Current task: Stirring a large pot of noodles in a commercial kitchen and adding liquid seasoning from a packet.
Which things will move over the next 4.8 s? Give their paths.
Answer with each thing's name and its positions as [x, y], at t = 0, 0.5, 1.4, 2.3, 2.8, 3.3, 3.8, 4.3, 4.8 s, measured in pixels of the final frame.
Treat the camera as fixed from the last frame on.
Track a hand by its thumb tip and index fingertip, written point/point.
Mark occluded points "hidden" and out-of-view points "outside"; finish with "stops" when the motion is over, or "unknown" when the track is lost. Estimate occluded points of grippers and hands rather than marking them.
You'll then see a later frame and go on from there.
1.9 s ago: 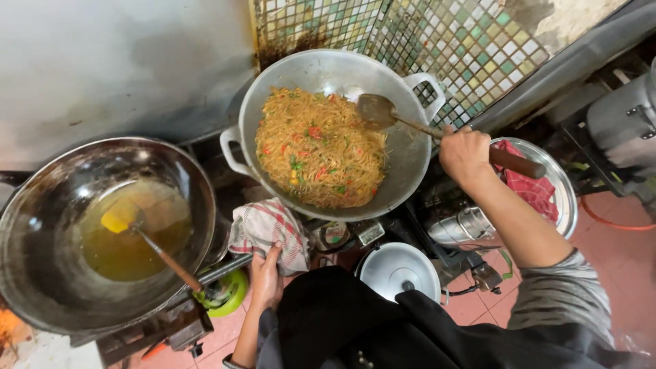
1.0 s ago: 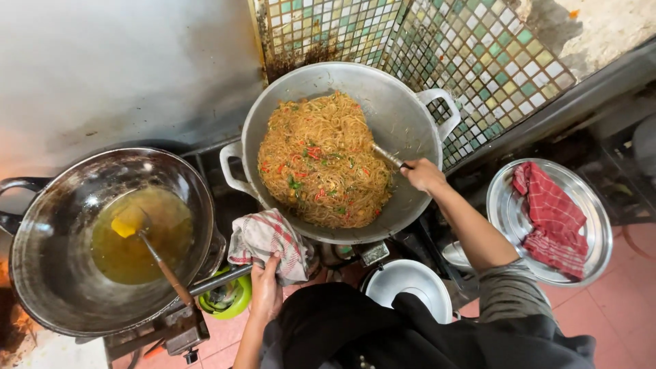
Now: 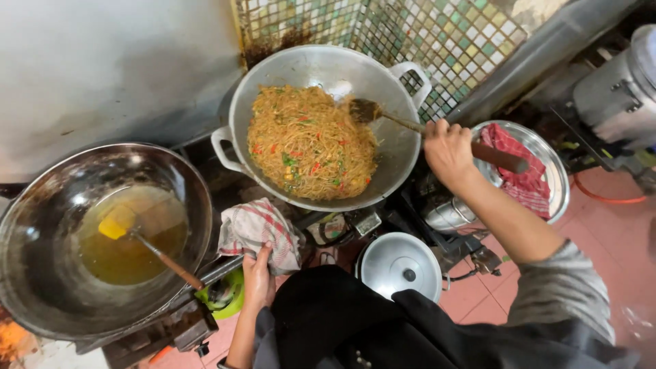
long metal spatula with dark wooden handle: [425, 131] [430, 96] [414, 85] [385, 138] [381, 144] [397, 143] [398, 136] [392, 139] [406, 108]
left hand: [268, 244]/[268, 234] [285, 219]/[281, 209] [275, 229]/[268, 219] [273, 234]/[270, 225] [284, 229]/[281, 220] [273, 234]/[271, 223] [258, 242]/[258, 231] [250, 258]/[250, 246] [256, 252]/[256, 241]
right hand: [433, 134]/[433, 122] [430, 101]/[432, 97] [434, 86]/[417, 70] [386, 146]/[398, 148] [383, 149]/[384, 147] [402, 148]/[401, 146] [405, 144]/[411, 134] [408, 146]/[399, 129] [413, 113]/[419, 110]

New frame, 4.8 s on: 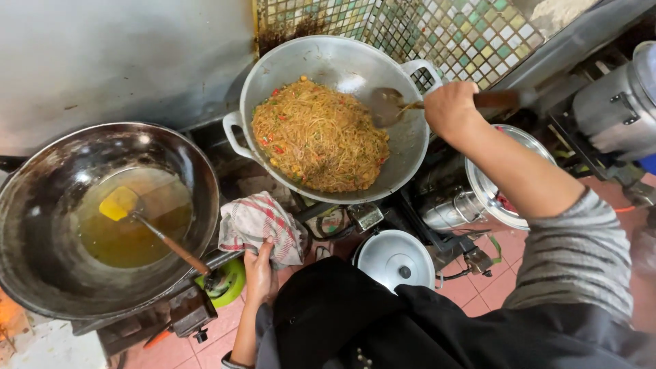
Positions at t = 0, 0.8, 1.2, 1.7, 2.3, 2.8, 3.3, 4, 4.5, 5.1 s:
long metal spatula with dark wooden handle: [430, 105] [403, 152] [392, 156] [409, 174] [424, 168] [403, 159] [398, 146] [413, 144] [434, 125] [378, 139]
left hand: [269, 238]/[269, 227] [297, 205]/[293, 195] [300, 202]/[295, 193] [293, 208]/[290, 199] [293, 204]/[292, 195] [276, 224]/[276, 214] [276, 235]/[274, 222] [274, 248]/[271, 234] [282, 246]/[282, 234] [279, 246]/[279, 236]
right hand: [437, 110]/[443, 107] [403, 159]/[409, 159] [391, 163]/[397, 168] [410, 181]/[412, 186] [428, 180]/[428, 183] [407, 171]/[409, 176] [406, 162]/[413, 157] [416, 155]/[419, 135] [448, 134]/[438, 108] [394, 162]/[401, 144]

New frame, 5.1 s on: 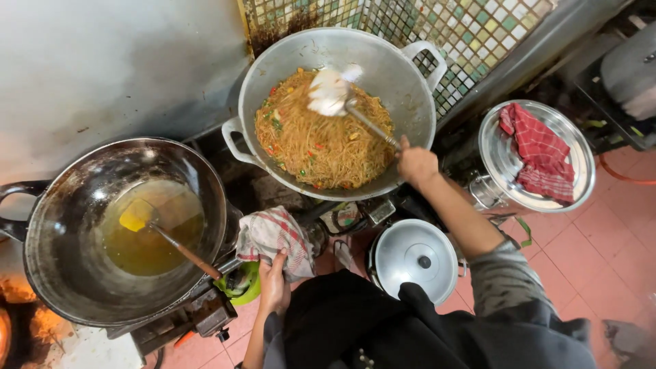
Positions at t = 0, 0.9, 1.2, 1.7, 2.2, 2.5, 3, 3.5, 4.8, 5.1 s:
long metal spatula with dark wooden handle: [379, 132] [448, 100] [425, 76] [384, 80] [430, 88] [456, 68] [420, 83] [388, 114] [440, 113] [459, 106]
left hand: [282, 250]/[282, 240] [287, 224]/[287, 216] [282, 219]/[277, 211] [291, 211]/[285, 203] [296, 205]/[287, 196] [297, 198]/[292, 190] [292, 206]/[284, 198] [287, 215]/[281, 206] [272, 264]/[273, 253] [283, 241]/[281, 231]
right hand: [397, 155]/[405, 136] [461, 112]/[463, 100] [427, 78]/[436, 81] [369, 86]/[376, 82] [434, 93]/[434, 80] [465, 72]/[460, 56] [404, 90]/[415, 93] [387, 117]/[390, 117] [448, 118]/[450, 104] [451, 107]/[454, 103]

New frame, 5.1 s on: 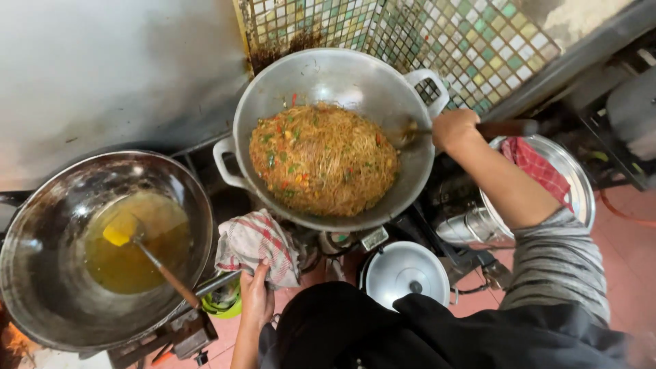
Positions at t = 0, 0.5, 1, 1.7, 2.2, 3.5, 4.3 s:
long metal spatula with dark wooden handle: [451, 130] [373, 147] [395, 139] [378, 173] [429, 156] [384, 144] [442, 151]
left hand: [265, 260]/[265, 250] [271, 238]/[267, 228] [278, 232]/[273, 218] [239, 285]/[240, 270] [237, 281]/[243, 267] [259, 244]/[256, 232] [243, 282]/[240, 264]
right hand: [442, 131]/[446, 127] [369, 150]/[372, 153] [394, 143]/[393, 144] [374, 182]/[385, 175] [436, 160]/[435, 144] [386, 150]/[393, 148] [443, 158]/[449, 157]

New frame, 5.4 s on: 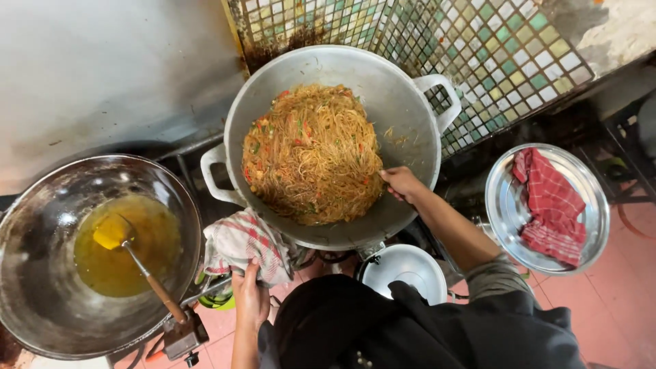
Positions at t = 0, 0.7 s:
left hand: [254, 259]/[251, 244] [235, 283]/[235, 264]
right hand: [380, 172]/[379, 177] [401, 189]/[409, 181]

